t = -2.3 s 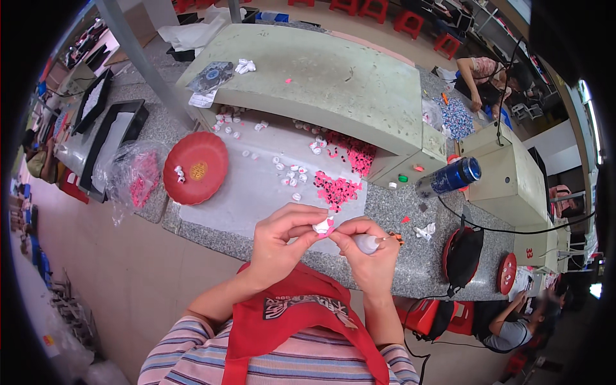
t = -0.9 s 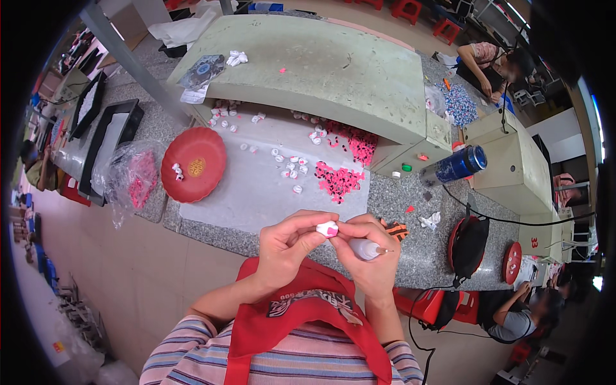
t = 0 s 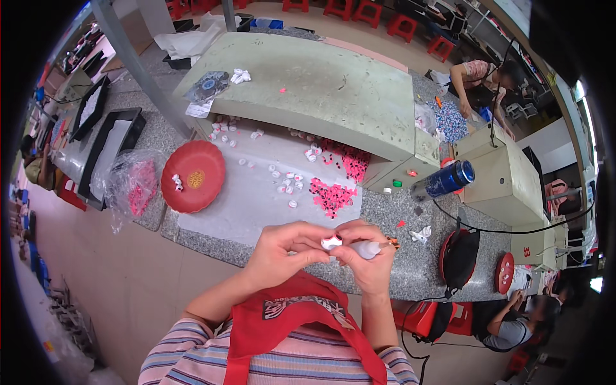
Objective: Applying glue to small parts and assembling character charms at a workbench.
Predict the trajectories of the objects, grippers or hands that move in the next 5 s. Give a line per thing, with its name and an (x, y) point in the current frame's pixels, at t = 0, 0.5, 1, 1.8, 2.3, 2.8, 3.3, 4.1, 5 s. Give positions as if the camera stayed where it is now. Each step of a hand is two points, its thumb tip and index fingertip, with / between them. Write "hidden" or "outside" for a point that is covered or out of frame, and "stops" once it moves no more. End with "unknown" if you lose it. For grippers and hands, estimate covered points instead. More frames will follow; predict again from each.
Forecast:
small translucent glue bottle: (367, 249) (345, 237) (315, 212) (373, 247) (359, 272) (355, 270) (360, 271) (381, 240) (352, 213)
white cat charm: (331, 243) (315, 232) (184, 180) stops
white cat charm: (281, 189) (281, 189) (281, 189) (309, 201) (308, 219) (309, 218) (311, 219) (304, 211) (313, 214)
left hand: (320, 247)/(325, 229) (312, 239)/(313, 227) (220, 188)/(216, 181) (312, 217)/(311, 187) (308, 233)/(306, 203) (306, 228)/(306, 208) (306, 233)/(306, 209) (301, 227)/(301, 204) (308, 225)/(306, 206)
right hand: (331, 250)/(341, 236) (319, 238)/(322, 229) (298, 210)/(299, 210) (361, 247)/(377, 228) (346, 265)/(357, 254) (341, 261)/(353, 250) (347, 263)/(360, 252) (373, 241)/(377, 234) (342, 216)/(345, 213)

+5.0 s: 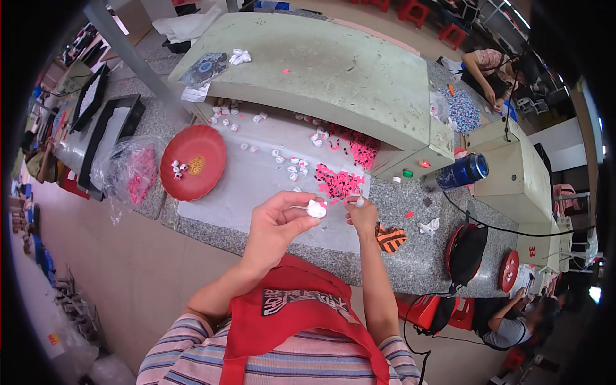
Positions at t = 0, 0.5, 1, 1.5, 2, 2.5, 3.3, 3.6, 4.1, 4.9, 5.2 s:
small translucent glue bottle: (359, 202) (365, 243) (360, 251) (359, 242) (339, 219) (352, 241) (311, 212) (355, 212) (388, 243) (381, 227) (376, 233)
white cat charm: (317, 208) (315, 226) (315, 234) (319, 225) (318, 200) (310, 239) (268, 195) (251, 166) (323, 208) (324, 218) (327, 216)
orange and brown striped cloth: (390, 238) (390, 238) (390, 238) (390, 238) (390, 238) (390, 238) (390, 238) (390, 238) (382, 240) (355, 220) (347, 226)
small pink charm piece: hidden (320, 232) (327, 229) (325, 230) (320, 203) hidden hidden hidden hidden hidden hidden
left hand: (311, 220)/(310, 199) (313, 231)/(313, 210) (308, 242)/(312, 219) (315, 233)/(322, 218) (307, 201)/(311, 192) (307, 242)/(310, 227) (266, 201)/(266, 195) (246, 170)/(248, 165) (312, 215)/(320, 203) (312, 224)/(323, 215) (315, 222)/(325, 213)
right hand: (348, 205)/(351, 202) (330, 237)/(336, 229) (326, 237)/(335, 232) (326, 237)/(332, 225) (319, 211)/(328, 199) (320, 245)/(323, 230) (292, 211)/(297, 212) (337, 206)/(340, 208) (383, 239)/(390, 238) (361, 219)/(360, 216) (355, 225)/(355, 221)

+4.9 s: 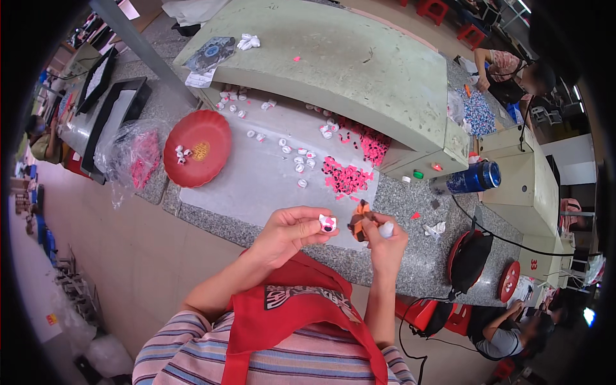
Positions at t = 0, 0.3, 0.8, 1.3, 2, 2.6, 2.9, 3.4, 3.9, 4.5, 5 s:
small translucent glue bottle: (386, 230) (381, 237) (411, 237) (385, 228) (371, 287) (369, 286) (369, 286) (374, 292) (382, 269) (343, 199) (380, 233)
white cat charm: (327, 223) (329, 222) (236, 165) (185, 134) stops
white cat charm: (302, 183) (302, 183) (302, 183) (318, 184) (317, 221) (316, 220) (320, 222) (319, 225) (320, 215) (308, 194) (308, 212)
orange and brown striped cloth: (360, 221) (351, 228) (400, 223) stops
left hand: (315, 223)/(327, 213) (318, 221)/(329, 211) (217, 151)/(213, 145) (317, 190)/(324, 180) (316, 233)/(313, 207) (311, 228)/(312, 209) (315, 234)/(313, 208) (314, 242)/(312, 210) (312, 230)/(313, 201) (305, 208)/(305, 184) (308, 225)/(306, 201)
right hand: (366, 220)/(366, 216) (360, 226)/(360, 222) (398, 233)/(408, 232) (378, 231)/(386, 219) (357, 279)/(373, 268) (353, 276)/(366, 266) (355, 275)/(367, 267) (355, 277)/(377, 271) (372, 261)/(380, 251) (341, 200)/(347, 198) (347, 232)/(348, 222)

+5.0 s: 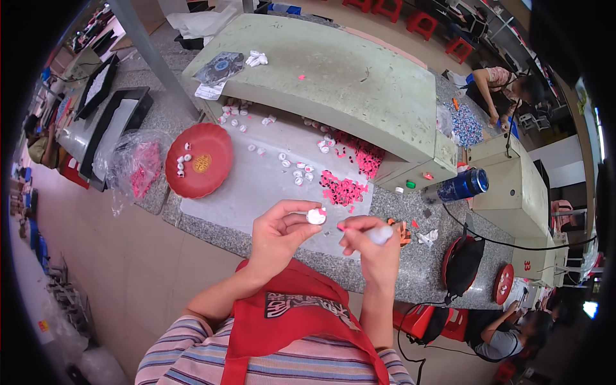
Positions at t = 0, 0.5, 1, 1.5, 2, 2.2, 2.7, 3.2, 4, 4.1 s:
small translucent glue bottle: (379, 235) (360, 249) (358, 240) (341, 218) (357, 243) (353, 244) (334, 215) (361, 225) (374, 257) (376, 258)
white cat charm: (316, 216) (322, 229) (325, 223) (314, 205) (322, 237) (319, 237) (184, 153) (184, 153) hidden hidden
white cat charm: (298, 181) (298, 181) (298, 181) (298, 181) (298, 181) (298, 181) (298, 181) (311, 182) (279, 182) (279, 182)
small pink charm piece: (342, 228) (328, 233) (329, 226) (317, 207) hidden hidden hidden hidden hidden hidden
left hand: (314, 228)/(313, 207) (313, 241)/(318, 221) (318, 229)/(327, 214) (312, 211)/(316, 200) (315, 244)/(322, 224) (312, 242)/(319, 228) (234, 176)/(233, 167) (313, 186)/(312, 175) (378, 243)/(382, 246) (382, 246)/(384, 247)
right hand: (349, 235)/(350, 226) (329, 240)/(337, 230) (330, 232)/(334, 223) (319, 215)/(322, 211) (322, 248)/(333, 231) (321, 247)/(328, 231) (312, 211)/(316, 202) (349, 224)/(367, 208) (363, 259)/(373, 254) (363, 263)/(372, 256)

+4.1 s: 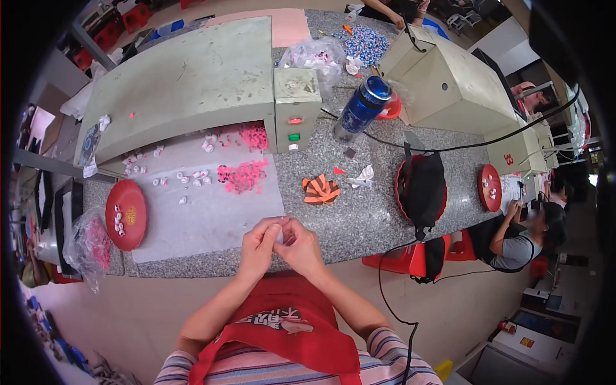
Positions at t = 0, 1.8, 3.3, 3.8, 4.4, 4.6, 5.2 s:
small translucent glue bottle: (280, 234) (304, 284) (308, 287) (310, 287) (299, 257) (292, 234) (217, 235)
white cat charm: (184, 199) (184, 199) (184, 199) (184, 199) (184, 199) (184, 199) (167, 207)
thin metal blade: hidden (347, 184) (313, 265) (308, 257) hidden hidden hidden
left hand: (272, 221)/(283, 219) (307, 264)/(312, 259) (307, 270)/(309, 270) (309, 271)/(309, 271) (286, 241)/(287, 237) (252, 223)/(248, 217) (161, 215)/(167, 200)
right hand: (272, 244)/(280, 232) (358, 195)/(357, 186) (320, 264)/(315, 262) (320, 261)/(317, 259) (306, 245)/(306, 224) (283, 242)/(281, 231) (210, 242)/(218, 222)

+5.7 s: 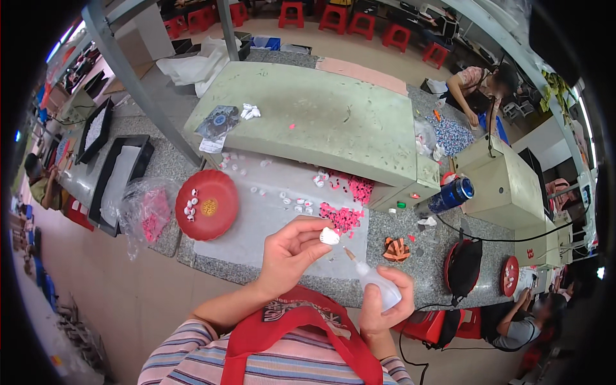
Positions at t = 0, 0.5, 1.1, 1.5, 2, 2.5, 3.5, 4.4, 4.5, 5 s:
small translucent glue bottle: (378, 287) (371, 282) (366, 291) (369, 294) (369, 299) (365, 307) (357, 238) (363, 271) (364, 271) (364, 259)
white cat charm: (329, 236) (327, 233) (325, 238) (321, 243) (321, 247) (318, 251) (329, 240) (325, 258) (326, 258) (329, 247)
small pink charm piece: hidden hidden hidden hidden hidden hidden hidden (325, 265) (326, 264) (332, 251)
left hand: (326, 248)/(328, 223) (323, 246)/(322, 222) (320, 250)/(322, 228) (316, 254)/(319, 231) (313, 259)/(316, 232) (311, 263)/(314, 236) (323, 250)/(327, 232) (318, 268)/(324, 249) (317, 268)/(325, 250) (325, 251)/(330, 239)
right hand: (369, 286)/(380, 270) (360, 280)/(372, 265) (355, 289)/(364, 275) (357, 290)/(368, 277) (357, 297)/(368, 282) (354, 307)/(364, 291) (352, 239)/(358, 238) (328, 269)/(337, 263) (328, 268)/(337, 260) (334, 258)/(337, 246)

